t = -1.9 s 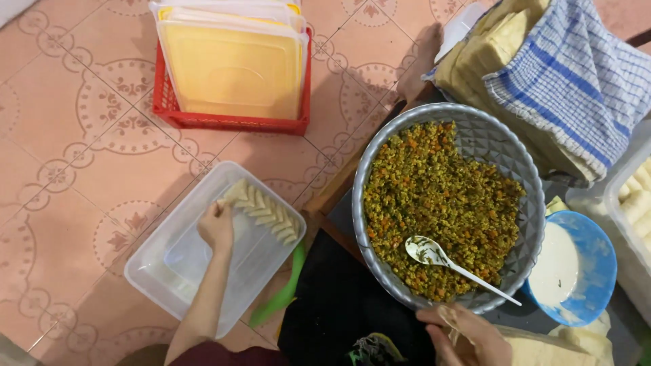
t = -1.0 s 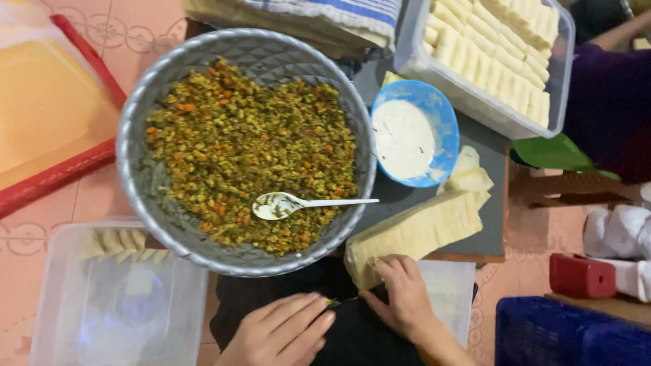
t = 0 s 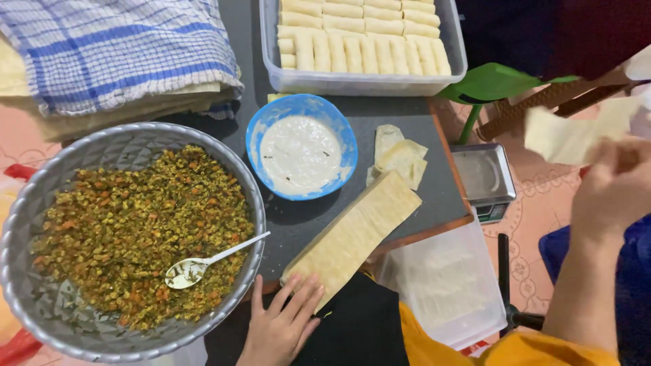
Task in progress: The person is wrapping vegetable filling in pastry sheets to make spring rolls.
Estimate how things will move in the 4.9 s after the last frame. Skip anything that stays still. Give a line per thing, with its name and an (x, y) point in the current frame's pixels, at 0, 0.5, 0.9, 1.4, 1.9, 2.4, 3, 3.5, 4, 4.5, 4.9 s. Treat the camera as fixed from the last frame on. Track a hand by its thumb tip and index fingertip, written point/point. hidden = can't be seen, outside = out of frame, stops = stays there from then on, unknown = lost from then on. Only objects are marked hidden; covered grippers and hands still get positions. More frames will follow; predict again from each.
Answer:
white plastic spoon: (209, 262) (209, 262) (209, 262) (209, 262) (209, 262) (209, 262) (200, 263) (219, 274) (229, 266) (195, 272) (196, 233)
pastry sheet wrapper: (580, 132) (290, 324) (248, 299) (245, 327) (196, 321) (201, 328) outside outside (91, 362) (148, 305) (159, 316)
left hand: (313, 319)/(320, 288) (272, 323)/(276, 297) (236, 319)/(231, 292) (200, 325)/(172, 278) (172, 333)/(193, 288) (160, 352)/(182, 297) outside outside outside/(74, 361) (145, 343)/(128, 299) (164, 349)/(142, 314)
right hand: (591, 157)/(600, 148) (322, 279)/(298, 255) (252, 289)/(233, 223) (261, 323)/(232, 257) (240, 317)/(245, 245) (240, 291)/(239, 245) (197, 293)/(147, 272) (188, 293)/(165, 294) (196, 279)/(190, 260) (184, 305)/(162, 309) outside/(131, 295)

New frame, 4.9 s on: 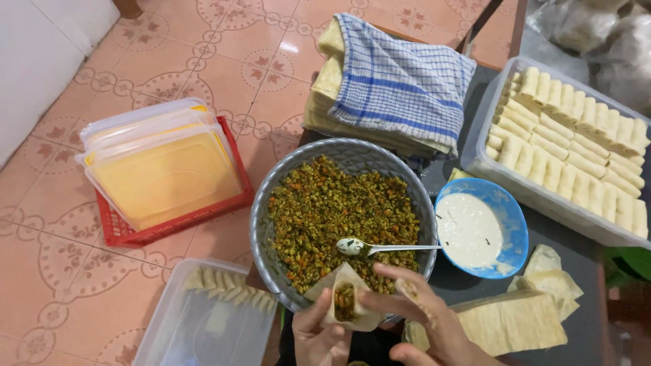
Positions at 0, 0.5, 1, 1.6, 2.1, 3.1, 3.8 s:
pastry sheet wrapper: (346, 299) (343, 307) (363, 317) (385, 307) (356, 299) (400, 340) (388, 322)
left hand: (337, 327)/(329, 290) (340, 317)/(334, 282) (361, 318)/(369, 277) (380, 335)/(388, 323) (372, 315)/(371, 299) (404, 316)/(415, 315) (403, 330)/(396, 295)
right hand: (396, 352)/(398, 279) outside/(392, 292) (415, 360)/(392, 334) (456, 355)/(457, 334) (529, 265)/(513, 252) (472, 328)/(513, 284) (446, 297)/(440, 287)

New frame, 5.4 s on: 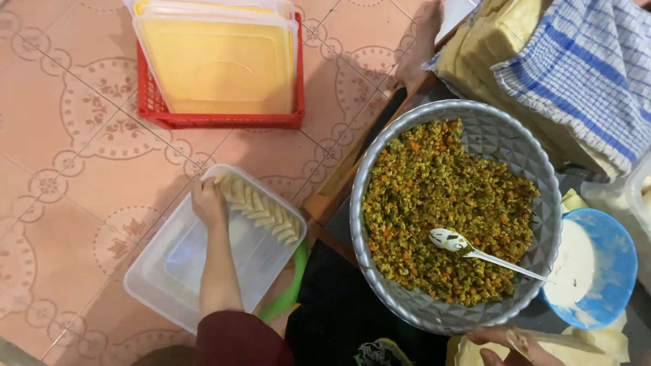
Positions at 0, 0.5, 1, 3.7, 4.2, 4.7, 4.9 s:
pastry sheet wrapper: hidden (544, 362) (544, 362) outside outside outside outside
left hand: (216, 183)/(212, 177) (244, 230)/(241, 220) outside unknown

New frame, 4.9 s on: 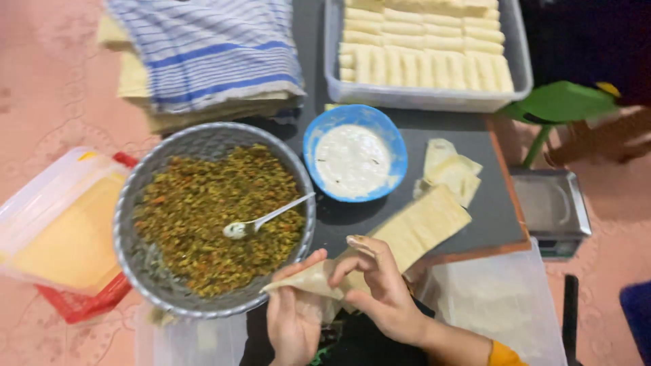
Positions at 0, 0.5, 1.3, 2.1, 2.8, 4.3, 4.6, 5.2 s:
white plastic spoon: (259, 222) (259, 222) (254, 226) (256, 249) (262, 230) (250, 230) stops
pastry sheet wrapper: (310, 285) (280, 301) (171, 296) (173, 293) (237, 256) (263, 251) (254, 272) (292, 255)
left hand: (279, 288)/(296, 265) (243, 309)/(263, 276) (150, 327)/(134, 298) (153, 322)/(137, 294) (210, 289)/(206, 253) (257, 273)/(243, 248) (229, 285)/(236, 242) (268, 273)/(294, 266)
right hand: (339, 291)/(347, 249) (304, 277)/(310, 235) (252, 234)/(229, 221) (246, 244)/(239, 232) (267, 238)/(264, 236) (262, 255)/(277, 193) (274, 316)/(247, 296) (297, 297)/(274, 267)

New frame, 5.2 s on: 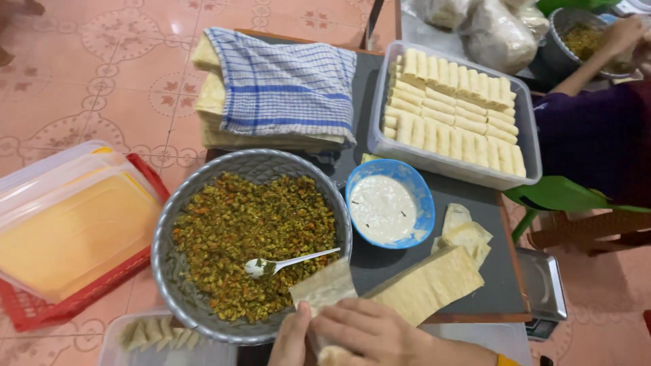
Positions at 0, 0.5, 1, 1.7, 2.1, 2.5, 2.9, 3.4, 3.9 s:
pastry sheet wrapper: (325, 295) (317, 291) (342, 310) (332, 322) (331, 322) (322, 318) (267, 348) outside outside
left hand: (296, 310)/(320, 307) (298, 308)/(305, 294) (306, 324)/(318, 288) (315, 321)/(318, 294) (336, 335)/(324, 291) (330, 326)/(322, 290) (305, 331)/(281, 281) outside outside/(197, 365)
right hand: (343, 343)/(330, 308) (407, 231)/(387, 231) (360, 327)/(371, 273) (358, 308)/(373, 262) (358, 292)/(335, 287) (383, 316)/(375, 306) (321, 349)/(329, 340) outside/(281, 351) (348, 308)/(343, 293)

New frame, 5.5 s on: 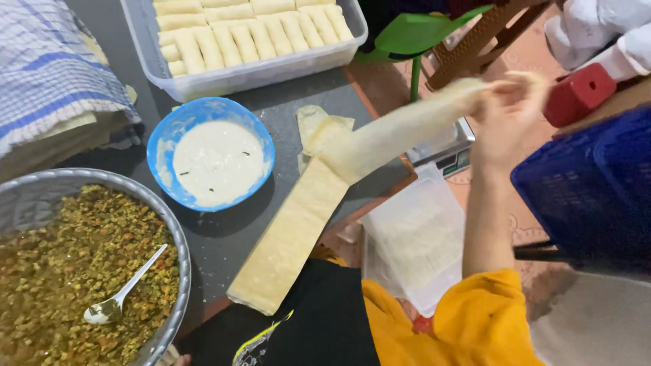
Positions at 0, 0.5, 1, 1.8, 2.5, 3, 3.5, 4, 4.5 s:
white plastic spoon: (120, 297) (120, 297) (120, 297) (120, 297) (120, 297) (120, 297) (88, 294) (132, 317) (134, 327)
pastry sheet wrapper: (402, 130) (259, 340) (234, 331) (195, 348) outside outside outside outside outside
right hand: (472, 102)/(492, 86) (284, 316)/(268, 297) (251, 277)/(213, 264) (190, 352)/(147, 259) outside/(144, 354) (133, 361)/(69, 331) (72, 320)/(11, 334) (93, 339)/(70, 333) (100, 344)/(84, 339)

